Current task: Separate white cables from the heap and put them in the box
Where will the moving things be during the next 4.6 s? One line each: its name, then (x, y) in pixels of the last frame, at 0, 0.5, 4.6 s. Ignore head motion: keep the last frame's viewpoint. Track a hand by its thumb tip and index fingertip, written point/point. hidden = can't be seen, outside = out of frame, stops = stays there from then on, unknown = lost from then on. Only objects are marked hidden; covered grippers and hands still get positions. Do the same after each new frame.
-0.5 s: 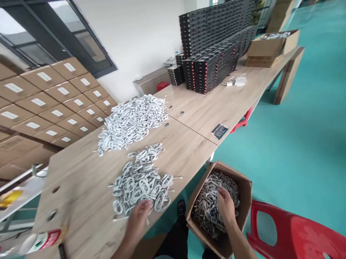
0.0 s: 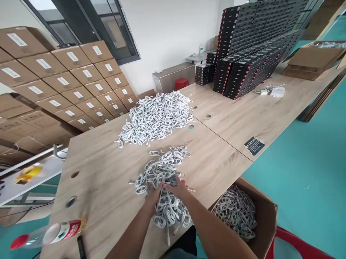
small pile of coiled white cables: (165, 191) (167, 190) (180, 179)
right hand: (165, 185)/(173, 175) (162, 184)/(165, 167) unknown

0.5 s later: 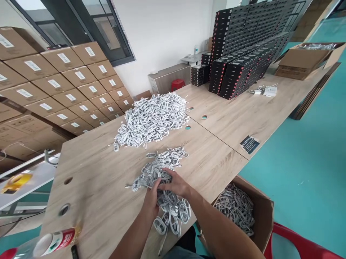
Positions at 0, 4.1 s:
small pile of coiled white cables: (165, 193) (178, 180)
left hand: (162, 175)/(162, 175) (191, 183)/(185, 166)

